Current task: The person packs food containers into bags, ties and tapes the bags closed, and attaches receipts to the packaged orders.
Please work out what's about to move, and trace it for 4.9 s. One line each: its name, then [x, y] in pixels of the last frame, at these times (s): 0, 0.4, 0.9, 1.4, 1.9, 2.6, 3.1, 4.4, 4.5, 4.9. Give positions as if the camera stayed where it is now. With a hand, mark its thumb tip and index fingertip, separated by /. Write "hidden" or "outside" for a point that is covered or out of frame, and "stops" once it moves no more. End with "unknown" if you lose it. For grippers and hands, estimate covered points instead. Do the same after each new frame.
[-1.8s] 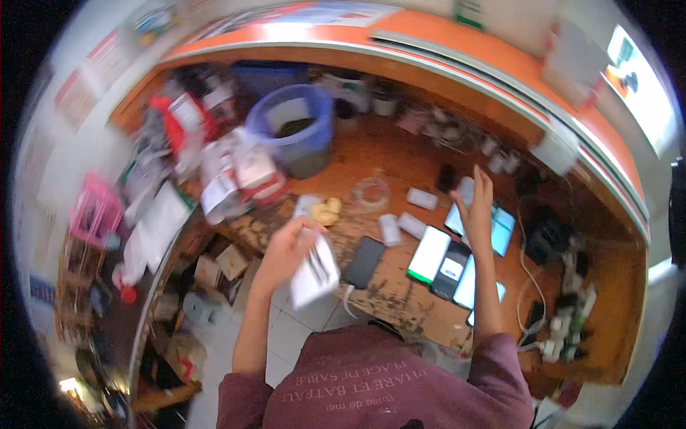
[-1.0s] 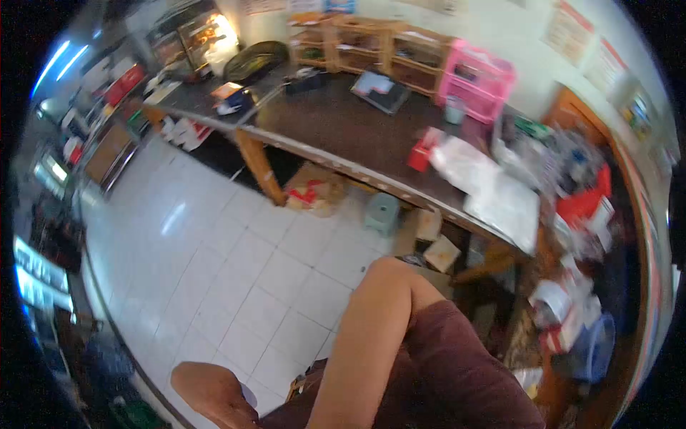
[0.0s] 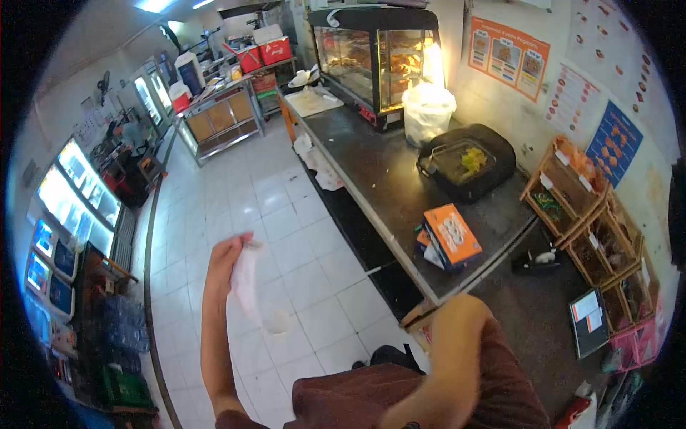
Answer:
long white receipt: [252, 287] [330, 54] [358, 18] [354, 22] [348, 20] hidden hidden hidden hidden hidden
orange and blue Mang Katsu box: [452, 234] [452, 234] [452, 234] [452, 234] [452, 234] [459, 240] [530, 319] [570, 349] stops
orange and blue Mang Katsu box: [431, 247] [431, 247] [431, 247] [431, 247] [431, 247] [427, 243] [494, 321] [566, 364] stops
curled white receipt: [433, 256] [433, 256] [433, 256] [433, 256] [433, 256] [438, 259] [509, 338] [555, 369] stops
left hand: [244, 241]/[251, 238] [330, 39]/[330, 29] [360, 10]/[362, 5] [357, 10]/[360, 8] [370, 12]/[371, 5] [454, 218]/[451, 229] [529, 297]/[518, 294] [590, 424]/[591, 421] outside unknown
right hand: outside [428, 161]/[422, 157] [400, 136]/[397, 139] [369, 127]/[369, 131] [354, 192]/[360, 195] [398, 405]/[396, 399] outside unknown

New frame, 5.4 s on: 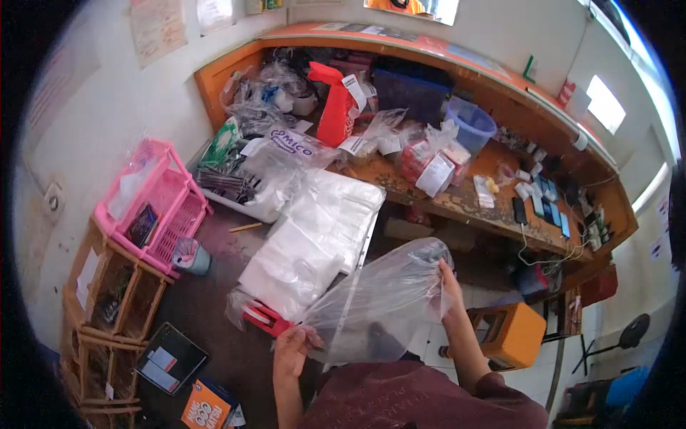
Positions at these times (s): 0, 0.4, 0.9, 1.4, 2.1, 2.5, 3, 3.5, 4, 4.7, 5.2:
clear plastic carrier bag: [375, 300] [397, 186] [384, 156] [391, 151] [396, 170] [384, 170] [388, 168] [415, 149] [412, 165] [400, 165] [396, 169]
left hand: [297, 328]/[307, 330] [332, 225]/[339, 225] [350, 189]/[347, 192] [383, 171]/[373, 177] [385, 187]/[381, 189] [349, 202]/[340, 194] [353, 199]/[347, 194] [399, 167]/[385, 149] [393, 160]/[381, 148] [389, 167]/[377, 156] [382, 168]/[371, 165]
right hand: [439, 261]/[429, 264] [422, 166]/[417, 174] [400, 150]/[395, 147] [405, 147]/[399, 151] [395, 171]/[395, 176] [421, 165]/[422, 170] [430, 160]/[430, 162] [433, 155]/[434, 157] [458, 129]/[456, 129] [452, 144]/[443, 137] [457, 158]/[452, 153]

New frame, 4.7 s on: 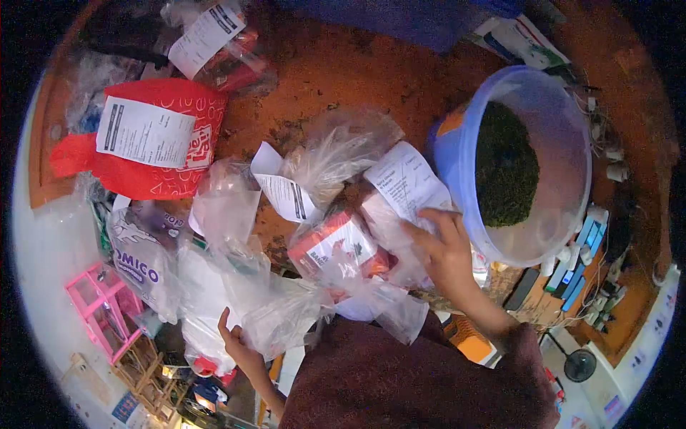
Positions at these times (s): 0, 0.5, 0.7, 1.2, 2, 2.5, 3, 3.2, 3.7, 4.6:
clear plastic carrier bag: [273, 306] [274, 303] [283, 308] [277, 311] [301, 319] [265, 362] [224, 375] [215, 374] [221, 362] [222, 398]
left hand: [246, 336]/[225, 310] [241, 322]/[230, 299] [242, 319]/[233, 303] [240, 316]/[233, 300] [282, 336]/[258, 319] [265, 361]/[236, 348] [226, 390]/[204, 389] [213, 398]/[198, 397] [211, 384]/[198, 380] [227, 406]/[205, 404]
right hand: [428, 249]/[411, 223] [429, 271]/[423, 259] [426, 271]/[423, 260] [423, 269]/[422, 258] [438, 272]/[428, 250] [293, 395]/[283, 386] [244, 372]/[222, 352] [201, 335]/[191, 314] unknown

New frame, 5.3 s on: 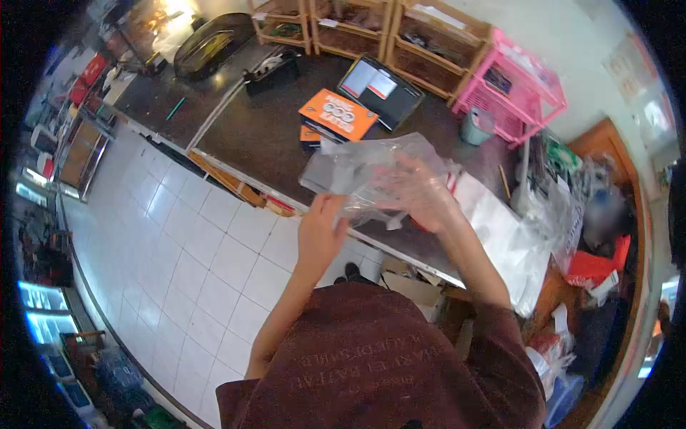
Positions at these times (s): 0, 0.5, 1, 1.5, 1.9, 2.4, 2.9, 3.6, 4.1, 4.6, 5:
orange and blue Mang Katsu box: [338, 115] [338, 116] [210, 71] [239, 127] [248, 136] [241, 127] [241, 127] hidden hidden hidden hidden
orange and blue Mang Katsu box: [313, 135] [313, 135] [313, 135] [313, 135] [313, 135] [313, 135] [321, 107] [246, 146] [310, 115] [331, 138] [331, 138]
curled white receipt: [333, 135] [333, 135] [333, 135] [333, 135] [333, 135] [375, 158] [393, 170] [418, 189] stops
clear plastic carrier bag: [373, 177] [273, 142] [225, 173] [205, 92] [226, 105] [231, 112] [221, 108] [227, 119] [295, 84] [345, 110] [360, 109]
crumpled clear plastic wrapper: [439, 167] [439, 167] [439, 167] [439, 167] [439, 167] [439, 167] [439, 167] [439, 167] [439, 167] [499, 152] [534, 203]
left hand: [336, 215]/[330, 191] [240, 145]/[245, 150] [214, 136]/[221, 134] [179, 85]/[188, 79] [196, 85]/[201, 75] [192, 112]/[199, 107] [184, 101]/[197, 96] [187, 117]/[196, 111] [232, 61]/[249, 59] [281, 69]/[287, 70] [313, 70]/[311, 67]
right hand: [411, 175]/[388, 166] [321, 133]/[327, 95] [208, 100]/[221, 42] [241, 146]/[218, 119] [251, 146]/[247, 130] [369, 160]/[399, 152] [320, 129]/[307, 90] [236, 156]/[236, 124] [367, 63]/[365, 71] [509, 153]/[507, 154] [543, 209]/[545, 209]

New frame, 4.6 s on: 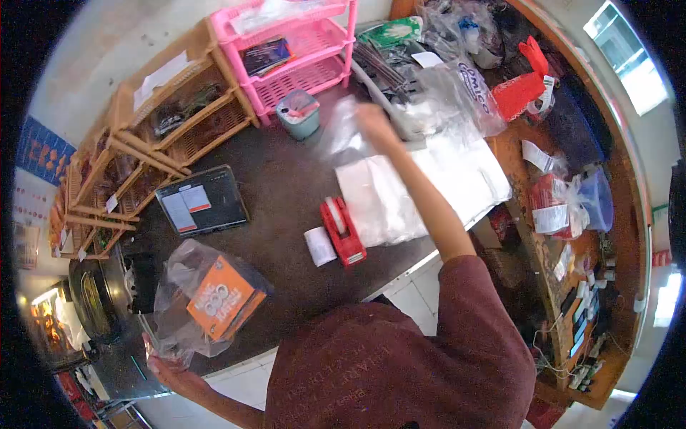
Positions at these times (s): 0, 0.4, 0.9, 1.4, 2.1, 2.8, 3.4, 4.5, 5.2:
clear plastic carrier bag: [204, 300] [208, 294] [204, 302] [205, 313] [202, 312] [184, 348] [180, 358] [221, 332] [235, 286]
crumpled clear plastic wrapper: [341, 131] [420, 115] [426, 84] [418, 93] [422, 5] hidden hidden hidden hidden
left hand: [150, 361]/[149, 344] [159, 350]/[152, 334] [163, 367]/[157, 350] [174, 381]/[170, 366] [174, 371]/[173, 361] [167, 380]/[167, 377] [178, 385]/[131, 356] [262, 331]/[237, 314] [243, 297]/[239, 292]
right hand: [351, 119]/[350, 121] [433, 109]/[434, 107] [442, 62]/[438, 60] [444, 70]/[441, 74] [437, 2]/[436, 4] [220, 362]/[216, 356] [184, 357]/[176, 347] [221, 357]/[204, 340] [260, 156]/[260, 154]

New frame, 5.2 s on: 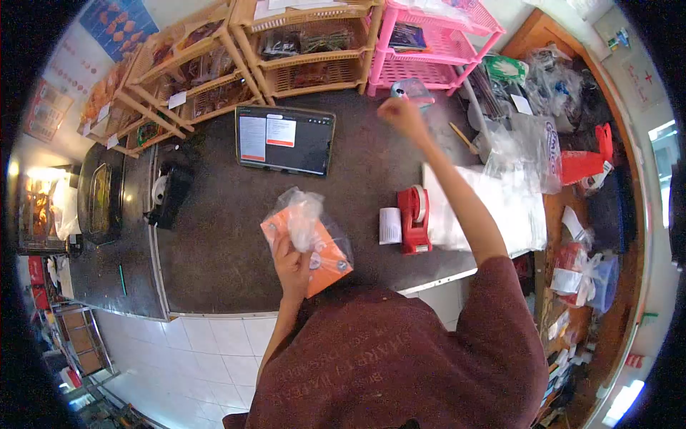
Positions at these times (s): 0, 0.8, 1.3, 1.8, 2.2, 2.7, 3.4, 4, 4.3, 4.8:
clear plastic carrier bag: [307, 234] [302, 232] [298, 240] [284, 255] [288, 261] [286, 274] [275, 257] stops
thin plastic cable tie: hidden hidden [369, 167] [335, 241] [347, 242] [325, 250] [281, 265] [289, 264] [292, 262] [292, 259]
left hand: [311, 249]/[308, 242] [302, 245]/[305, 236] [293, 253]/[292, 245] [278, 268]/[277, 259] [276, 272]/[275, 260] [271, 272]/[274, 262] [274, 279]/[271, 268] [291, 272]/[287, 269] stops
right hand: [379, 121]/[377, 120] [397, 94]/[399, 92] [369, 143]/[366, 140] [351, 248]/[350, 242] [353, 242]/[350, 238] [291, 263]/[281, 253] [297, 270]/[285, 263] [300, 263]/[294, 259] stops

